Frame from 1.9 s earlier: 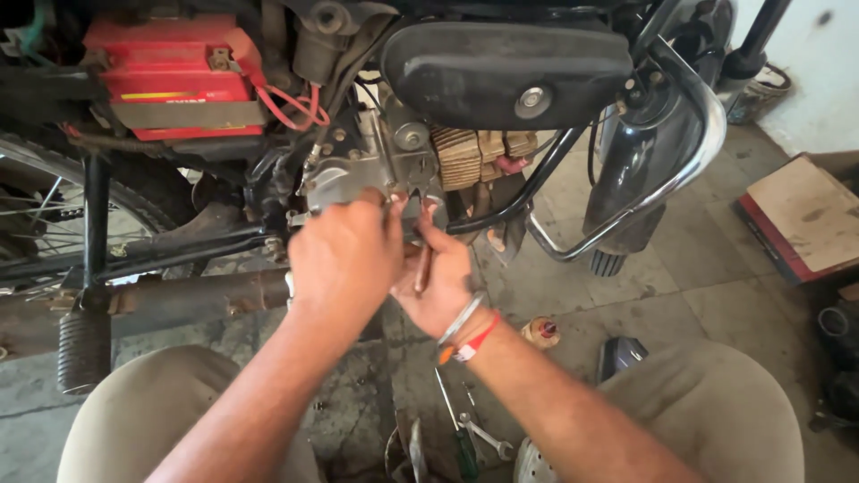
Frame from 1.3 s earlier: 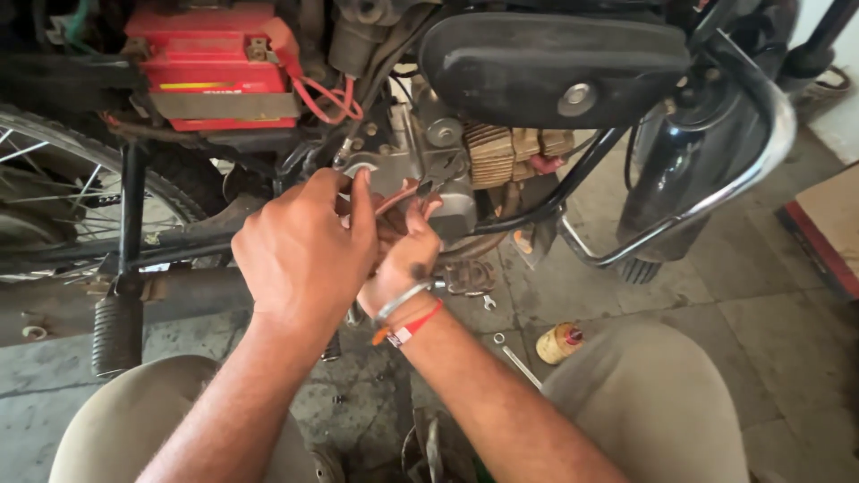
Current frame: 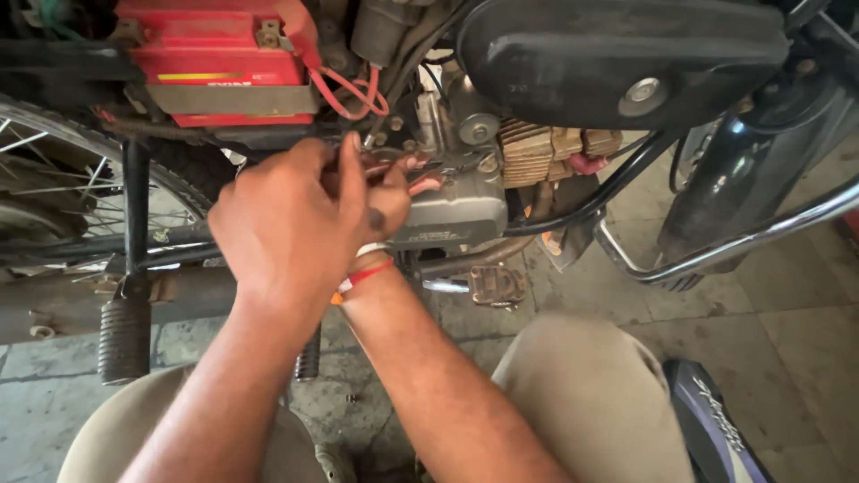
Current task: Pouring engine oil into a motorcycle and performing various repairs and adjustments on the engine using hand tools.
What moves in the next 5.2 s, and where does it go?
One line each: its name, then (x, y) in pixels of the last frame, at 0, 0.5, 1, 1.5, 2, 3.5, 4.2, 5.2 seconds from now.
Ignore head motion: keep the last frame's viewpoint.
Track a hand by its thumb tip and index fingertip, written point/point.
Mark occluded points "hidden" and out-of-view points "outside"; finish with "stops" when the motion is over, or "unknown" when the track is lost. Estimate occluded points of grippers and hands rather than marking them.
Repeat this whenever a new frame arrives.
red-handled pliers: (403, 169) (482, 180) (548, 189) (543, 173) (551, 180) (541, 174) (539, 176) (534, 176)
left hand: (353, 146)/(325, 183) (461, 192)/(428, 207) (538, 199)/(538, 203) (559, 178)/(555, 186) (580, 187)/(573, 193) (536, 172)/(551, 192) (535, 179)/(559, 193) (551, 181)/(564, 198)
right hand: (396, 156)/(366, 159) (459, 187)/(437, 205) (566, 187)/(570, 182) (578, 150)/(572, 127) (594, 159)/(560, 132) (589, 250)/(540, 156) (561, 255)/(546, 159) (554, 207)/(525, 155)

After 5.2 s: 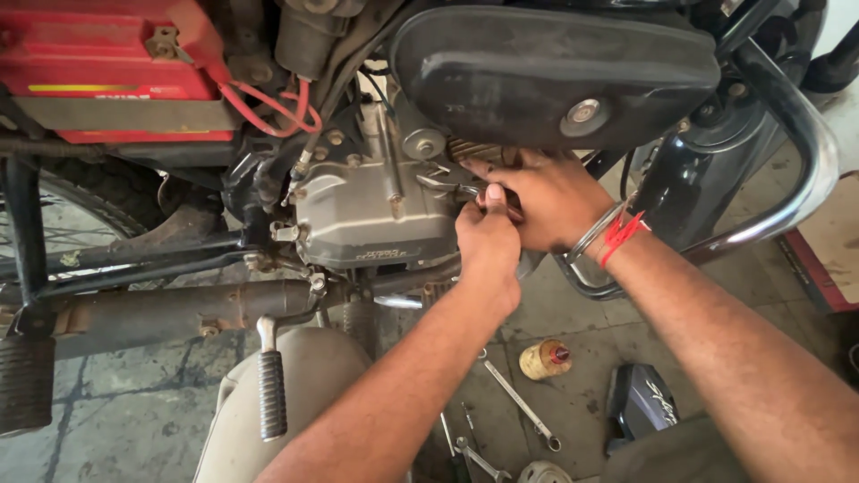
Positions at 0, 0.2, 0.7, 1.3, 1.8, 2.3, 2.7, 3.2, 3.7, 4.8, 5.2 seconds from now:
red-handled pliers: (470, 188) (469, 188) (476, 187) (468, 174) (481, 310) (464, 452) (469, 407) (519, 460) stops
dirty grey rag: hidden hidden hidden outside outside outside outside outside outside (428, 426) (419, 406)
kick-start lever with ribbed grip: (272, 389) (272, 389) (272, 389) (272, 389) (261, 329) hidden hidden hidden hidden (420, 242) (420, 242)
left hand: (494, 188)/(508, 206) (491, 186)/(507, 204) (502, 193)/(514, 206) (486, 279)/(472, 266) (342, 297)/(323, 291) (379, 232)/(377, 262) (432, 230)/(398, 222) (429, 260)/(432, 228) (422, 288)/(413, 275) (413, 307)/(433, 318) (406, 295)/(409, 320)
right hand: (495, 216)/(465, 163) (492, 214)/(467, 163) (501, 214)/(472, 155) (504, 194)/(460, 149) (508, 311)/(500, 290) (462, 419)/(468, 423) (481, 394)/(484, 386) outside outside (425, 389)/(430, 342) (421, 408)/(418, 363)

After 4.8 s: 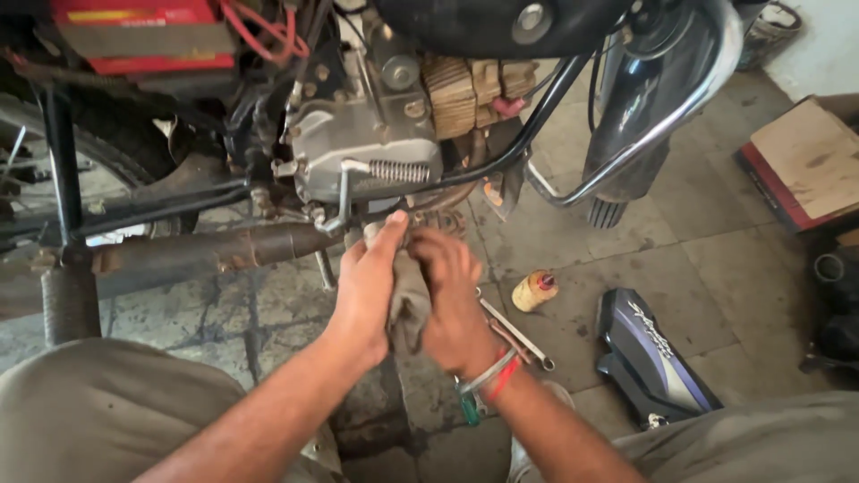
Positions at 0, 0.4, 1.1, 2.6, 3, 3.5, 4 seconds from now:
dirty grey rag: (407, 293) (403, 296) (446, 272) (402, 434) stops
green-handled screwdriver: (464, 396) (464, 396) (464, 396) (452, 355) (470, 329) stops
short open-end wrench: (467, 387) (467, 387) (467, 387) (467, 387) (467, 387) (469, 365) (482, 350)
left hand: (394, 220)/(413, 234) (388, 216)/(394, 244) (404, 232)/(455, 251) (417, 216)/(385, 168) stops
right hand: (409, 289)/(411, 250) (406, 303)/(400, 262) (432, 284)/(450, 237) (453, 382)/(464, 372) (476, 354)/(488, 342) (472, 375)/(478, 359) (480, 378)/(491, 359)

